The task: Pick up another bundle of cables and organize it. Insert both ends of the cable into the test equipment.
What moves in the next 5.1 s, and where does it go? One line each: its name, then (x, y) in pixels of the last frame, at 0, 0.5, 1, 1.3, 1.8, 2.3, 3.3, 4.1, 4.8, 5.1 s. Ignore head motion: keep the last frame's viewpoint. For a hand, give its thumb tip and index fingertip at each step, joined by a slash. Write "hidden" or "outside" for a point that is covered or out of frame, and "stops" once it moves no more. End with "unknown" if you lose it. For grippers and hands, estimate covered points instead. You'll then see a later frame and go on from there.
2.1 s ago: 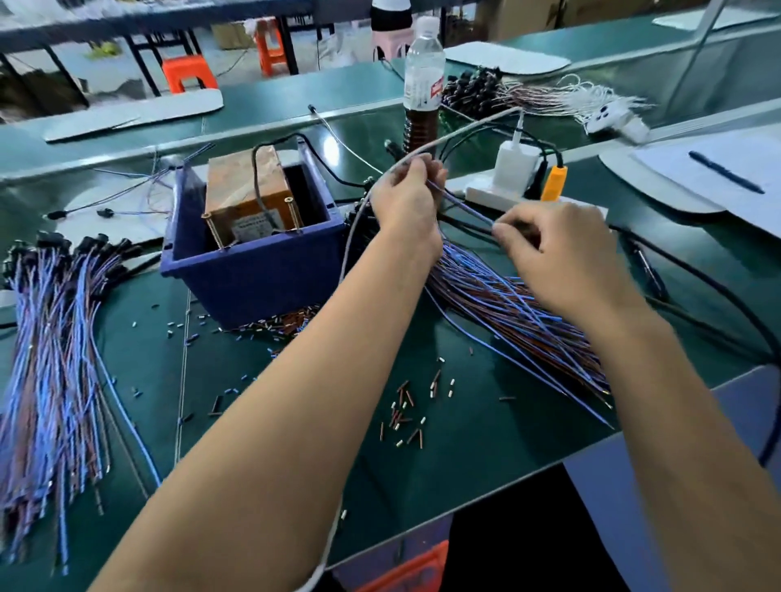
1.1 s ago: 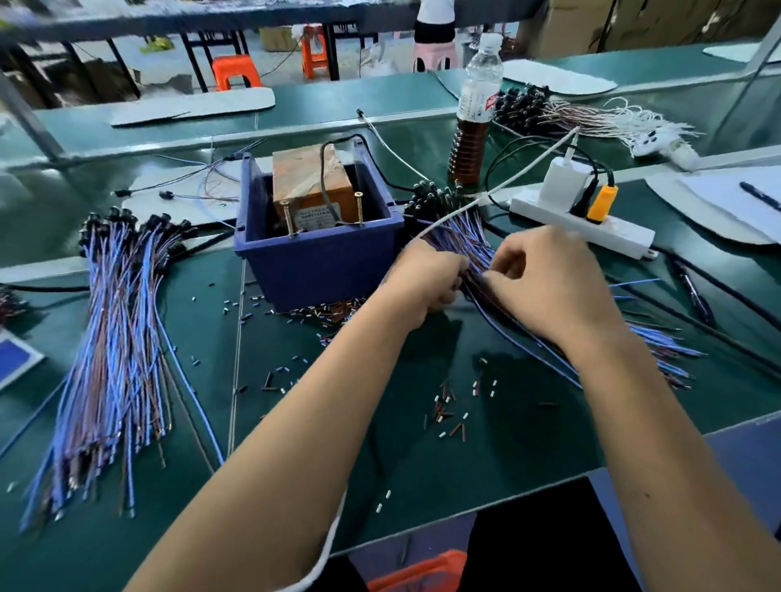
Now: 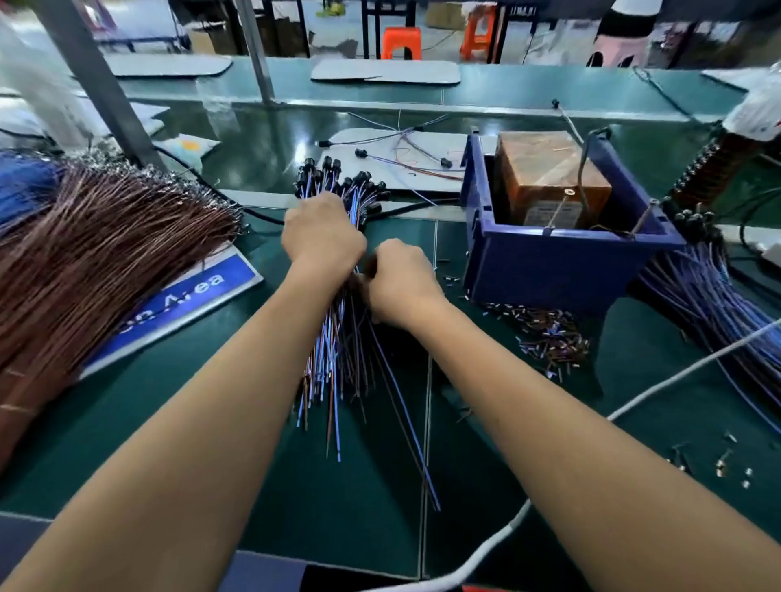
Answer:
blue and brown cable with black lamp socket: hidden hidden (376, 358) (383, 356) (390, 350) (387, 355) (411, 219) (423, 219) (544, 302) (549, 307)
left hand: (344, 232)/(331, 219) (369, 231)/(360, 228) (369, 217)/(361, 243) (380, 223)/(374, 230) (369, 214)/(365, 223) (381, 210)/(366, 204) (389, 157)/(457, 222) (384, 72)/(413, 118) (544, 265)/(518, 287) (562, 279)/(532, 298)
right hand: (359, 275)/(375, 282) (392, 212)/(377, 249) (382, 260)/(379, 261) (387, 264)/(383, 264) (399, 276)/(400, 262) (392, 283)/(388, 278) (472, 82)/(432, 99) (499, 217)/(498, 255) (575, 308)/(582, 307) (569, 310)/(571, 311)

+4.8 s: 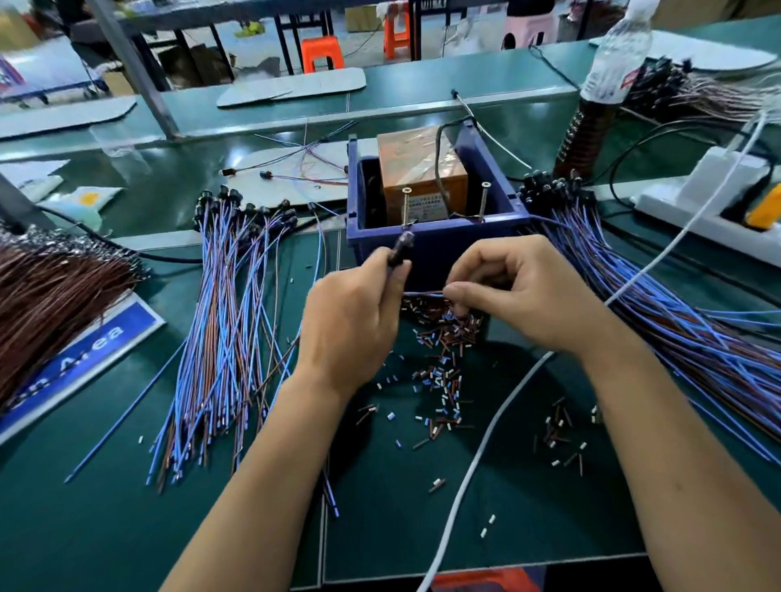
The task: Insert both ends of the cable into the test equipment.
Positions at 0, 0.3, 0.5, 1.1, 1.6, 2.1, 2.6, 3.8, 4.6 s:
blue and brown cable with black lamp socket: (415, 294) (423, 297) (416, 299) (414, 286) (419, 285) (415, 282) (405, 278) (439, 318) (438, 315)
left hand: (402, 260)/(391, 284) (421, 270)/(406, 291) (439, 279)/(410, 304) (419, 277)/(404, 292) (420, 279)/(414, 290) (418, 273)/(405, 294) (402, 264)/(402, 278) (384, 236)/(389, 222) (372, 235)/(380, 227)
right hand: (445, 294)/(451, 291) (445, 295)/(447, 296) (439, 298)/(441, 294) (456, 262)/(450, 278) (451, 272)/(449, 281) (450, 268)/(452, 283) (438, 274)/(432, 266) (508, 217)/(496, 214) (512, 219)/(498, 214)

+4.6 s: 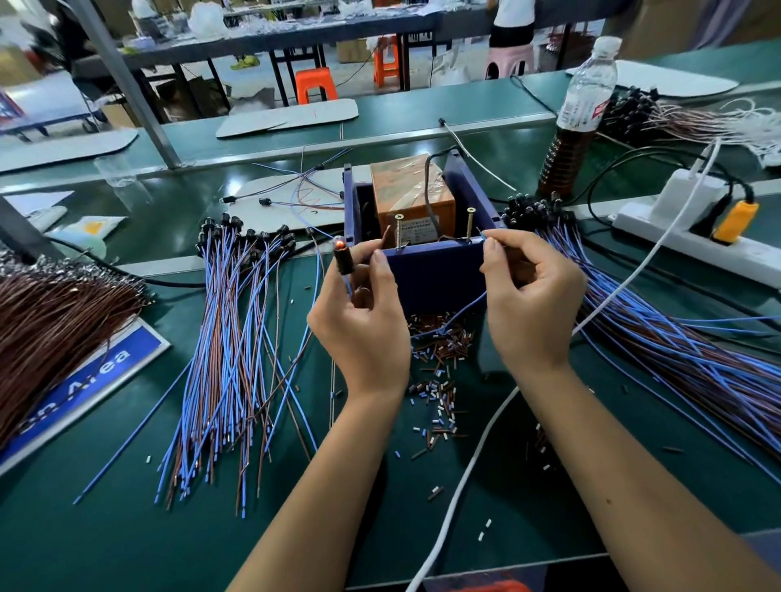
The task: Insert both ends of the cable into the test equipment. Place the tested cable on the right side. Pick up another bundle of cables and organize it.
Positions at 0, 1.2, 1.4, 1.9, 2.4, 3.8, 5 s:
blue and brown cable with black lamp socket: (433, 331) (672, 262) (634, 256) (626, 309) hidden hidden hidden
blue and brown cable with black lamp socket: hidden hidden hidden hidden hidden (284, 371) (253, 320)
left hand: (369, 258)/(377, 251) (599, 199)/(630, 195) (575, 173)/(588, 199) (572, 241)/(552, 267) (531, 243)/(533, 284) (242, 278)/(244, 291) (122, 284)/(135, 293)
right hand: (498, 240)/(485, 236) (713, 273)/(704, 272) (680, 281)/(688, 292) (623, 314)/(643, 319) (549, 260)/(563, 269) (313, 303)/(312, 294) (365, 320)/(370, 328)

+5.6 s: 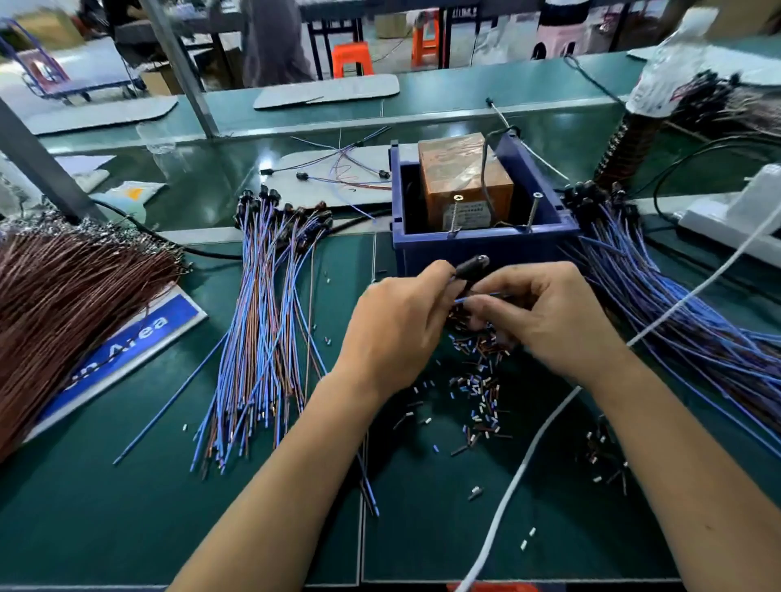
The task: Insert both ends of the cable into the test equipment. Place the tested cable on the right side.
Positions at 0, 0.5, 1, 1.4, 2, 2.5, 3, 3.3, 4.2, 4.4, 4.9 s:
blue and brown cable with black lamp socket: (454, 302) (450, 295) (444, 295) (438, 284) (467, 322) (476, 351) (476, 351) (476, 348) outside (756, 338) (665, 272)
left hand: (455, 279)/(440, 293) (447, 278)/(422, 306) (445, 291)/(437, 310) (443, 271)/(442, 295) (432, 229)/(434, 233) (435, 237)/(444, 237) (435, 242)/(448, 242) (431, 239)/(444, 238) (772, 322)/outside (688, 271)/(717, 248) (619, 196)/(638, 187)
right hand: (466, 300)/(467, 305) (480, 285)/(475, 290) (477, 281)/(476, 298) (452, 287)/(451, 284) (553, 233)/(542, 234) (556, 223)/(541, 222) (553, 222)/(536, 219) (553, 224)/(538, 219) outside outside (711, 272)/(707, 284)

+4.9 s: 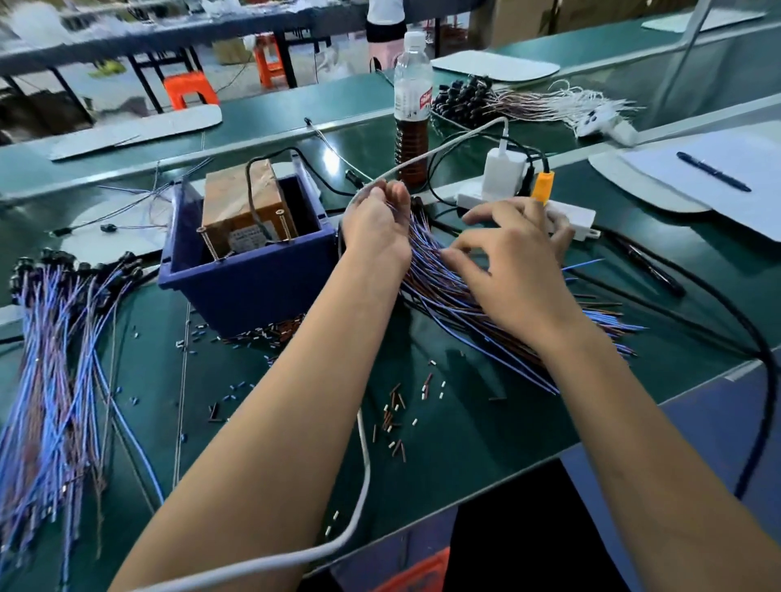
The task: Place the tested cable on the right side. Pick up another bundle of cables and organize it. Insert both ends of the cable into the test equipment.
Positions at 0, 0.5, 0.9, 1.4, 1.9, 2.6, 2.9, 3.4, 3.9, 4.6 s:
blue and brown cable with black lamp socket: (433, 250) (454, 283) hidden hidden hidden hidden hidden hidden hidden hidden
blue and brown cable with black lamp socket: hidden hidden hidden hidden hidden (102, 372) (82, 314) (120, 351) (260, 306) (264, 311)
left hand: (382, 195)/(388, 185) (398, 226)/(385, 236) (407, 228)/(393, 248) (341, 278)/(349, 321) (123, 329)/(73, 336) (32, 278)/(30, 276) outside outside/(41, 243) (268, 296)/(258, 311) (266, 309)/(266, 320)
right hand: (442, 246)/(449, 255) (457, 285)/(482, 294) (435, 292)/(449, 287) (354, 271)/(362, 278) (136, 400)/(141, 383) (65, 331)/(93, 322) (99, 329)/(92, 346) (268, 298)/(268, 310) (289, 292)/(283, 302) (287, 286)/(289, 309)

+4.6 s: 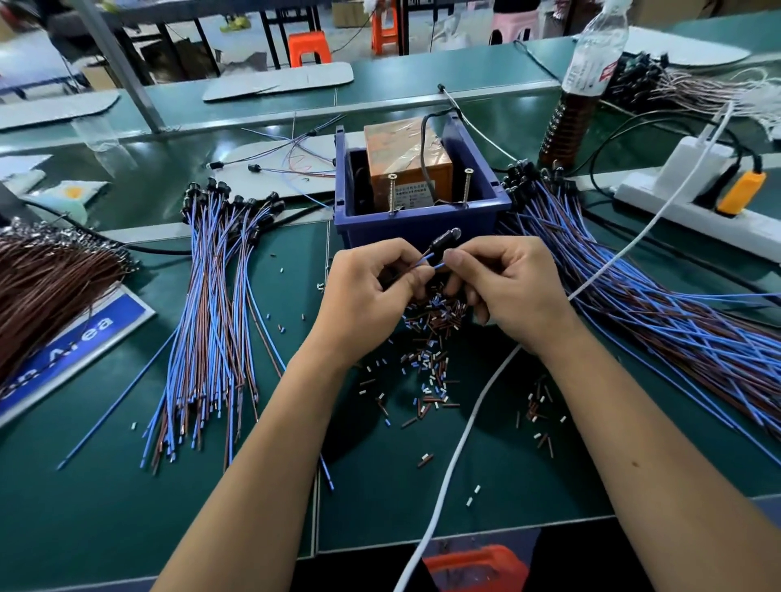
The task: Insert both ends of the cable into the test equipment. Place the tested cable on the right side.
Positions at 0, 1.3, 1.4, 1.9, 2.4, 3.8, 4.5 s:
blue and brown cable with black lamp socket: (421, 271) (407, 310) (405, 311) (403, 315) (427, 307) (626, 247) (633, 215)
left hand: (424, 270)/(421, 280) (367, 219)/(373, 216) (367, 217)/(374, 215) (374, 215)/(383, 225) (391, 202)/(401, 215) (564, 167)/(576, 147) (564, 162)/(579, 156)
right hand: (449, 251)/(446, 274) (493, 203)/(485, 198) (489, 199)/(479, 197) (483, 199)/(474, 195) (512, 203)/(500, 193) (659, 244)/(692, 203) (675, 213)/(676, 238)

